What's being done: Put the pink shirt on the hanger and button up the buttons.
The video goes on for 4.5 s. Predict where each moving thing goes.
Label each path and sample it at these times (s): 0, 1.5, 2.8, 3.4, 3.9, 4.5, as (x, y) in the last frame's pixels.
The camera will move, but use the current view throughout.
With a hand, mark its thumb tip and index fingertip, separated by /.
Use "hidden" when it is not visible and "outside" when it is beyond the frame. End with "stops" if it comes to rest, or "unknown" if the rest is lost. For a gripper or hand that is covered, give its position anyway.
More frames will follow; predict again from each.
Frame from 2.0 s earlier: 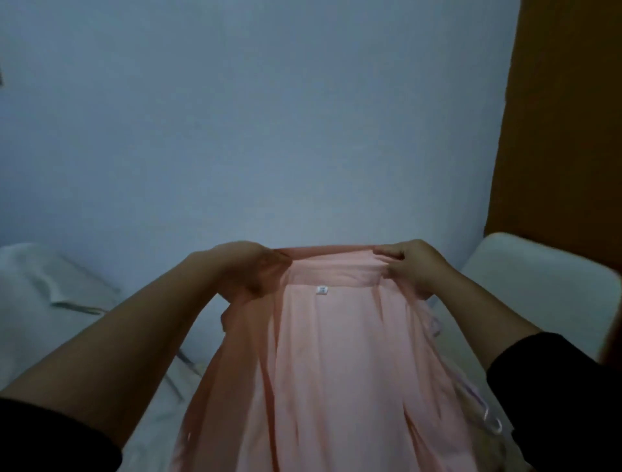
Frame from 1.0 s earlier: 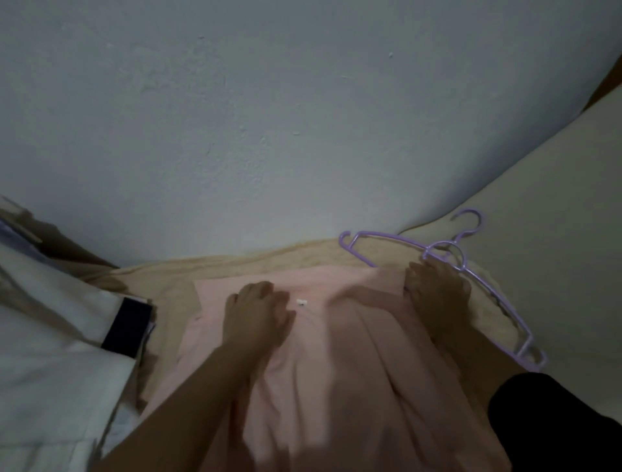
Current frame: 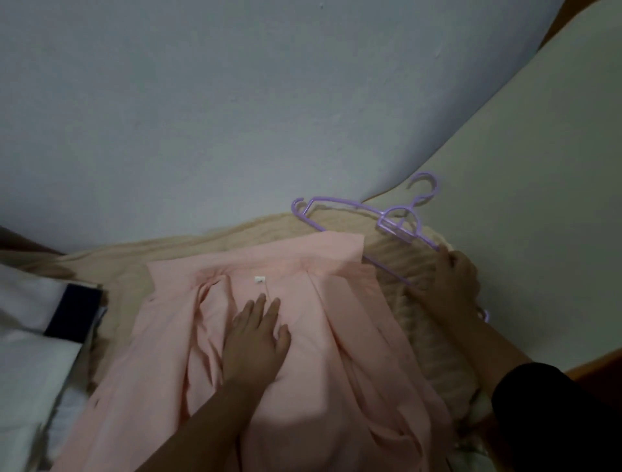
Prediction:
pink button-up shirt: (287, 360) (251, 425) (275, 394) (269, 378) (259, 409) (255, 387)
purple plastic hanger: (395, 236) (284, 297) (242, 320) (223, 281) (234, 288) (234, 288)
left hand: (282, 330)/(275, 311) (173, 274)/(183, 291) (235, 366)/(236, 289) (235, 322)/(220, 258) (238, 365)/(204, 349) (215, 310)/(199, 311)
right hand: (406, 290)/(441, 247) (342, 332)/(345, 259) (342, 295)/(343, 286) (311, 273)/(310, 246) (275, 355)/(282, 315) (283, 310)/(273, 314)

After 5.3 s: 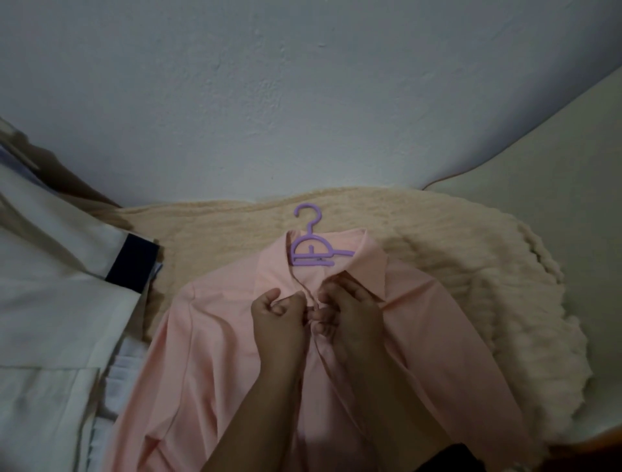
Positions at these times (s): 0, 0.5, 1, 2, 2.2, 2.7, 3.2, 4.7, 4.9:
pink button-up shirt: (319, 360) (320, 362) (318, 355) (317, 356) (317, 357) (317, 361) (316, 362) (315, 402) (316, 404)
left hand: (300, 294)/(281, 289) (306, 293)/(287, 289) (312, 272)/(292, 262) (294, 282)/(294, 278) (295, 286)/(294, 278) (314, 291)/(294, 280) (312, 291)/(295, 283) (313, 358)/(320, 347) (312, 360)/(322, 355)
right hand: (323, 287)/(324, 283) (324, 279)/(323, 278) (328, 268)/(324, 275) (322, 284)/(317, 276) (304, 298)/(310, 282) (327, 286)/(318, 284) (327, 286)/(323, 284) (326, 347)/(319, 341) (326, 346)/(317, 342)

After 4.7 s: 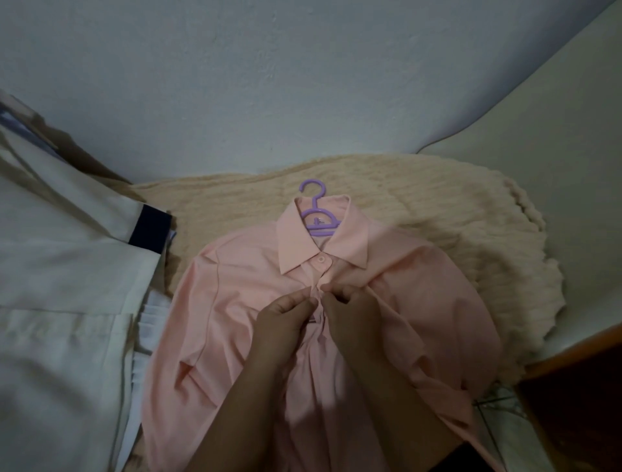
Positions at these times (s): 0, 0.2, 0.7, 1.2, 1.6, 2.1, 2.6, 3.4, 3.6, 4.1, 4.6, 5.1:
left hand: (316, 303)/(321, 294) (315, 304)/(324, 299) (315, 298)/(319, 303) (314, 297)/(319, 306) (314, 298)/(319, 307) (319, 303)/(320, 305) (307, 285)/(315, 286) (299, 309)/(297, 300) (302, 309)/(303, 298) (321, 313)/(316, 295) (309, 320)/(307, 301) (319, 321)/(315, 311)
right hand: (327, 293)/(321, 289) (326, 292)/(319, 290) (329, 293)/(322, 282) (327, 302)/(320, 300) (326, 292)/(318, 289) (322, 292)/(314, 289) (328, 279)/(325, 272) (331, 302)/(330, 285) (331, 301)/(326, 284) (330, 306)/(335, 290) (330, 311)/(323, 296) (329, 312)/(317, 301)

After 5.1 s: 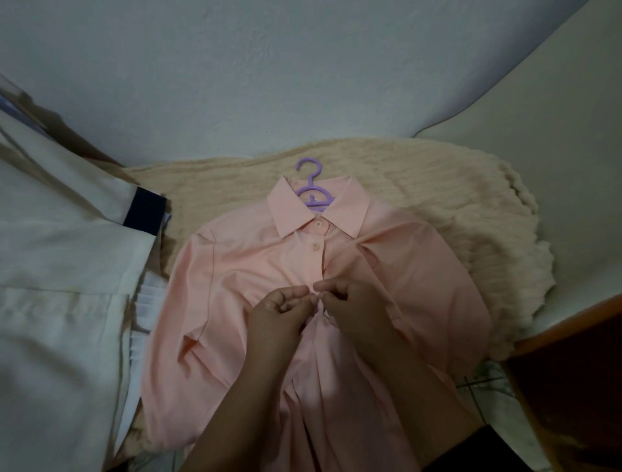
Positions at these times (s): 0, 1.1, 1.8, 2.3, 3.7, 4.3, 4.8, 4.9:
pink button-up shirt: (317, 326) (322, 330) (336, 346) (338, 350) (329, 366) (320, 338) (313, 310) (312, 304)
left hand: (314, 300)/(310, 291) (321, 300)/(321, 301) (328, 341)/(332, 364) (336, 332)/(340, 355) (335, 339)/(338, 349) (288, 284)/(298, 313) (269, 227)/(284, 257) (270, 201)/(277, 229)
right hand: (324, 292)/(313, 282) (354, 283)/(339, 269) (359, 323)/(352, 305) (362, 320)/(358, 303) (346, 331)/(336, 317) (336, 295)/(339, 288) (330, 224)/(333, 231) (332, 196)/(335, 202)

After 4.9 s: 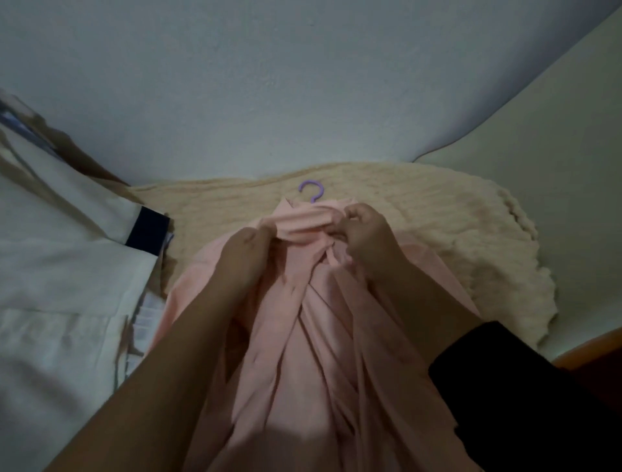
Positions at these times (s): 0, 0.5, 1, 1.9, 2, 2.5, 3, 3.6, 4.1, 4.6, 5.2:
pink button-up shirt: (313, 329) (317, 338) (325, 381) (322, 355) (321, 348) (313, 348) (316, 346) (315, 346) (314, 346) (313, 344) (318, 327)
left hand: (273, 224)/(279, 252) (289, 279)/(291, 268) (273, 358)/(251, 311) (311, 360)/(299, 323) (319, 360)/(295, 322) (300, 349)/(283, 325) (308, 354)/(293, 329) (316, 364)/(299, 333) (317, 369)/(302, 340) (290, 347)/(263, 309) (308, 293)/(252, 242)
right hand: (335, 219)/(337, 226) (379, 283)/(382, 258) (413, 375)/(412, 332) (347, 355)/(341, 334) (342, 353)/(342, 331) (324, 356)/(332, 329) (323, 355)/(342, 336) (327, 363)/(330, 343) (326, 356)/(318, 341) (334, 354)/(343, 322) (353, 279)/(369, 249)

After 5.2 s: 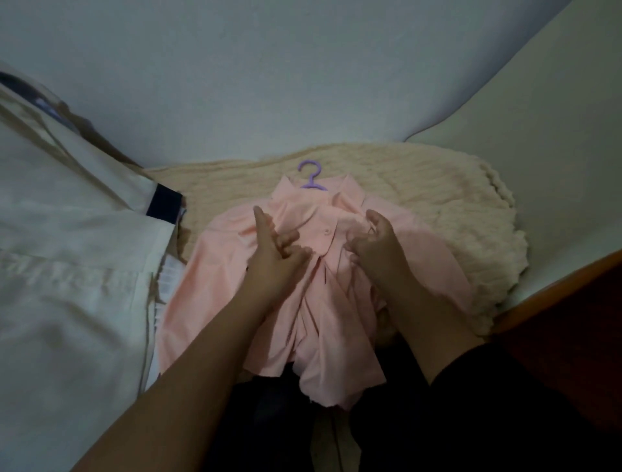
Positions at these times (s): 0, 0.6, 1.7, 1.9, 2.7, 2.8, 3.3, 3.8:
left hand: (307, 250)/(257, 208) (295, 299)/(272, 264) (308, 303)/(280, 271) (308, 306)/(278, 271) (303, 305)/(284, 275) (302, 301)/(285, 274) (301, 298)/(282, 276) (310, 310)/(291, 280)
right hand: (346, 238)/(360, 214) (314, 304)/(325, 273) (324, 302)/(332, 275) (318, 301)/(332, 280) (315, 298)/(336, 281) (313, 300)/(332, 283) (321, 303)/(324, 292) (316, 299)/(310, 289)

